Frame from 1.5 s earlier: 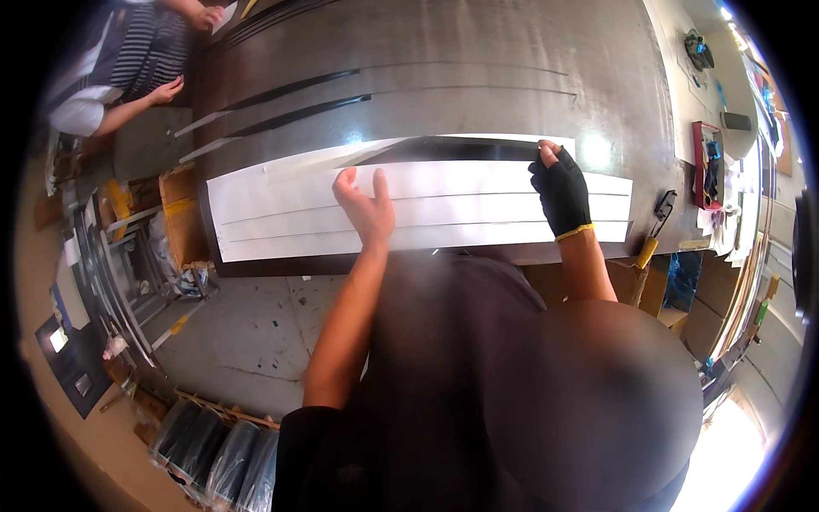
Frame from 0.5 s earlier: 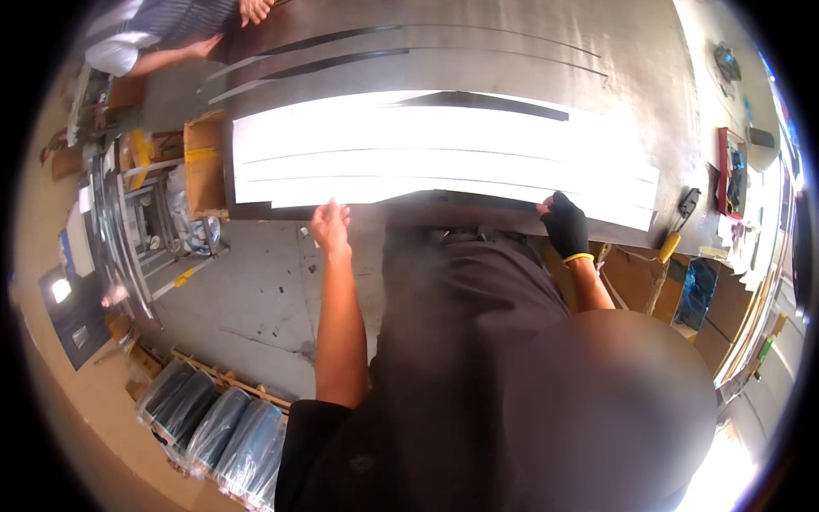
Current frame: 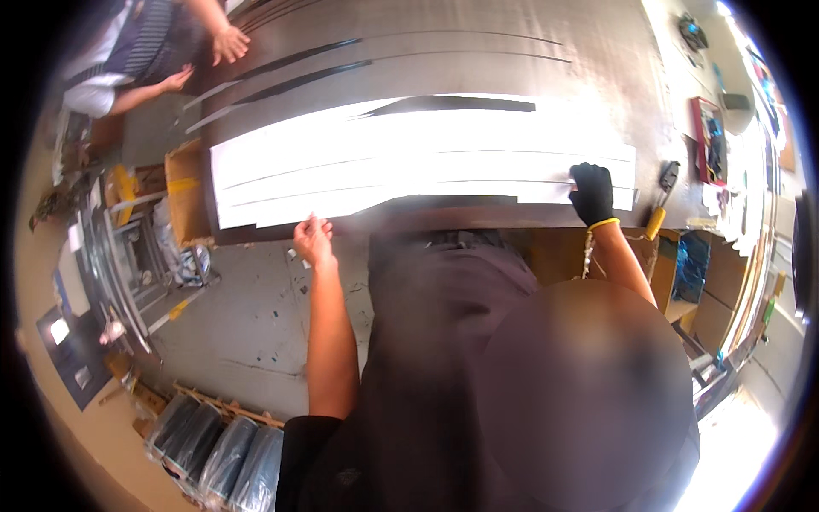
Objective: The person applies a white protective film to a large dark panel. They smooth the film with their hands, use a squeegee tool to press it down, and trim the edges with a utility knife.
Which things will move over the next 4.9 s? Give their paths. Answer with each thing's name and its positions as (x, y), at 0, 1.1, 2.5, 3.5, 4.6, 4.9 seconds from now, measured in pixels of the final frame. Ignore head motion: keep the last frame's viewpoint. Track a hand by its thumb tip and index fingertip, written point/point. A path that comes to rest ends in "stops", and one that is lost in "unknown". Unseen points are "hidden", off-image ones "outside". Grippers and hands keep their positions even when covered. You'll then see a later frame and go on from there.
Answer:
left hand: (312, 212)/(313, 218) (386, 201)/(376, 206) (382, 203)/(372, 210) (389, 200)/(380, 207) (336, 210)/(326, 210) (372, 206)/(355, 204)
right hand: (576, 186)/(572, 176) (448, 210)/(456, 208) stops

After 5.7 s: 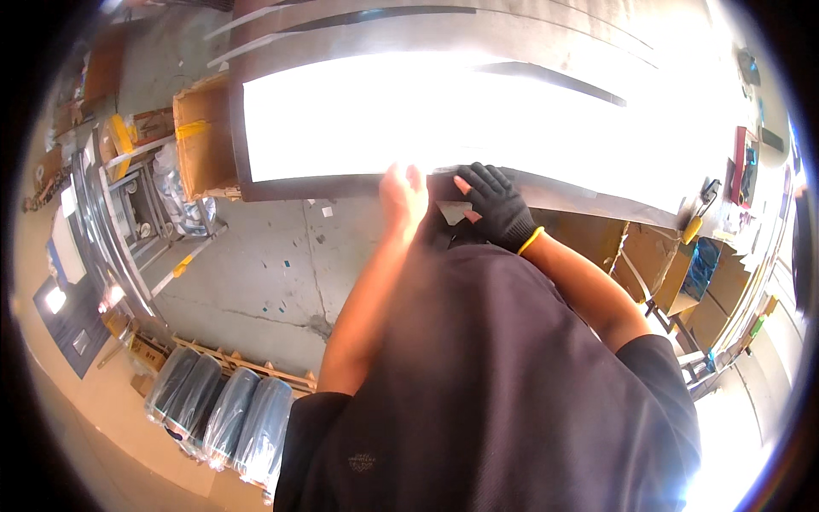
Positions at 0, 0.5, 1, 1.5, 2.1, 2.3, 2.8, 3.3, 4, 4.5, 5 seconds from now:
long narrow translucent film strip: (448, 172) (410, 167) (407, 173) (432, 163) (400, 167) (405, 173) (418, 170) (421, 169) (426, 168) (422, 170) (436, 174)
white backing paper strip: (365, 170) (258, 177) (180, 193) hidden hidden hidden hidden hidden hidden hidden hidden
left hand: (413, 161)/(409, 164) (212, 187)/(215, 189) (167, 199)/(173, 198) (277, 169)/(257, 161) (377, 194)/(369, 165) (372, 196)/(366, 166) (370, 196)/(362, 164) (366, 199)/(362, 164) (323, 173)/(317, 154) (339, 199)/(336, 185) (364, 209)/(364, 200)
right hand: (469, 212)/(456, 176) (483, 203)/(471, 172) (489, 200)/(480, 169) (495, 202)/(483, 169) (473, 202)/(459, 169) (478, 207)/(458, 177) (525, 204)/(523, 174) (537, 206)/(539, 170) (537, 204)/(543, 173) (510, 206)/(507, 170) (522, 201)/(514, 188)

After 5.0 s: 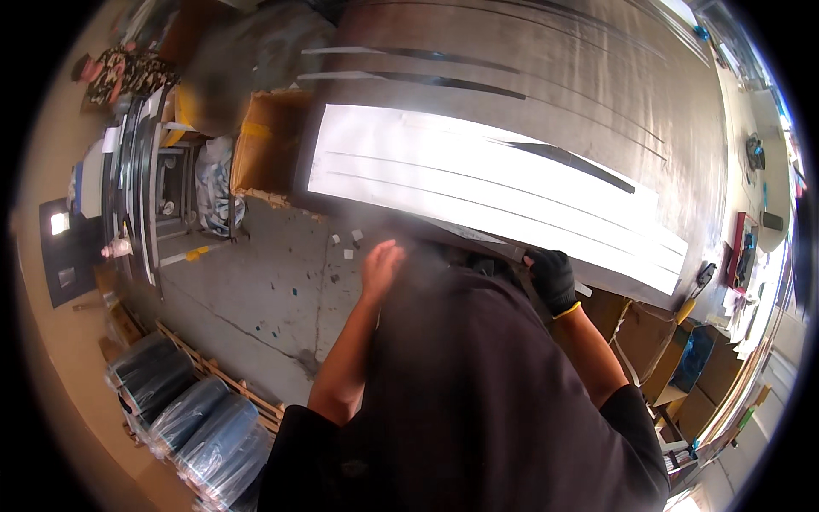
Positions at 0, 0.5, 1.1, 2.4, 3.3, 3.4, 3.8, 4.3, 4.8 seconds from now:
long narrow translucent film strip: (463, 233) (481, 241) (497, 238) (513, 249) (481, 227) (476, 223) (455, 207) (439, 205) (439, 205)
left hand: (394, 249)/(395, 242) (440, 237)/(444, 224) (399, 215)/(401, 200) (379, 205)/(396, 198) (360, 195)/(371, 187) (351, 192)/(355, 183) (344, 185)/(334, 176) stops
right hand: (533, 269)/(528, 257) (548, 258)/(544, 253) (551, 251)/(547, 245) (404, 221)/(405, 205) (390, 201)/(397, 201) (387, 197)/(392, 195) (366, 180)/(379, 179) stops

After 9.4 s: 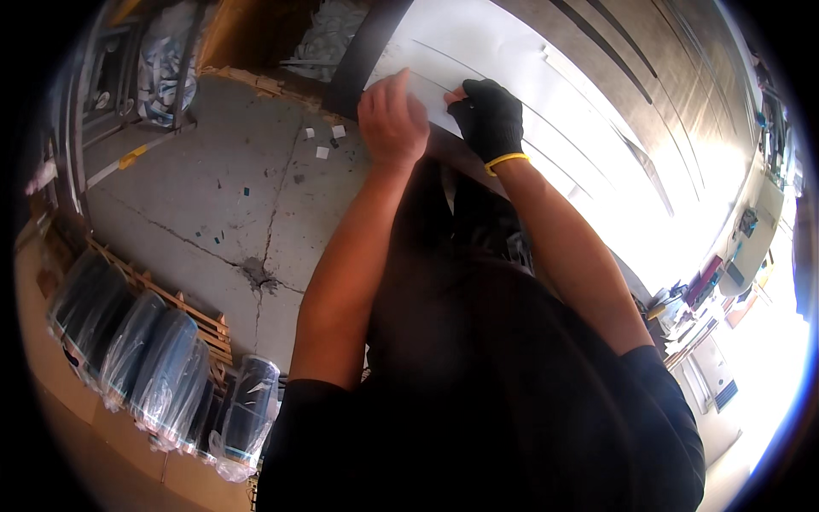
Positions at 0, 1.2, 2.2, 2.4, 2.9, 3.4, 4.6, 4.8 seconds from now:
long narrow translucent film strip: (549, 179) (552, 178) (540, 160) stops
left hand: (410, 93)/(405, 69) (407, 101)/(422, 75) (390, 98)/(404, 74) (388, 97)/(403, 74) (387, 98)/(402, 73) (389, 97)/(402, 71) (432, 118)/(428, 83) (505, 170)/(512, 134)
right hand: (452, 100)/(459, 99) (458, 111)/(473, 113) (547, 173)/(557, 177) (546, 173)/(556, 173) (546, 170)/(555, 176) (545, 168)/(556, 177) (542, 168)/(552, 174) (542, 167)/(551, 172)

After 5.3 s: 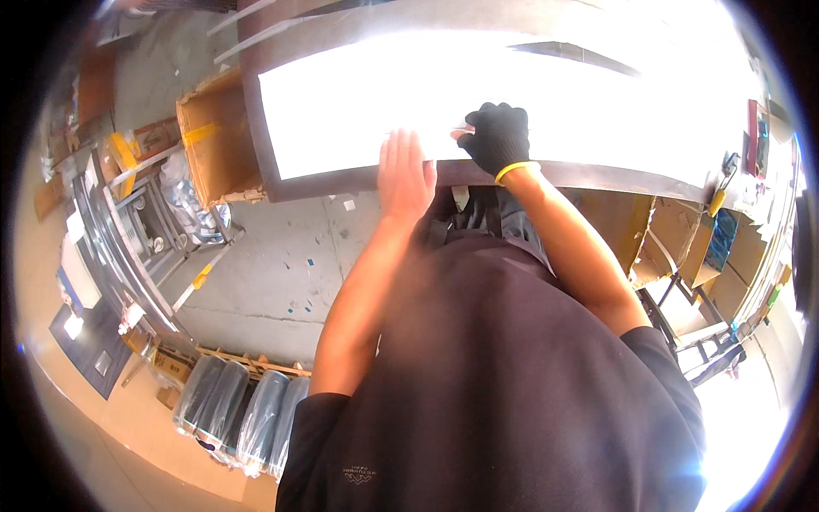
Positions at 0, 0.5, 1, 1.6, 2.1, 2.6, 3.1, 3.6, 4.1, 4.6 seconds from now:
long narrow translucent film strip: (454, 129) (476, 130) (488, 134) (485, 136) (489, 134) (510, 134) stops
left hand: (430, 160)/(411, 128) (425, 161)/(407, 130) (419, 163)/(401, 130) (417, 165)/(398, 132) (423, 161)/(396, 129) (496, 164)/(488, 123) (493, 165)/(484, 123) unknown
right hand: (456, 133)/(474, 129) (581, 143)/(593, 144) (585, 139)/(590, 149) (582, 140)/(588, 151) (580, 139)/(588, 150) (585, 137)/(589, 149) (591, 141)/(593, 150) (587, 143)/(593, 149) (592, 143)/(598, 148) (487, 175)/(495, 131)

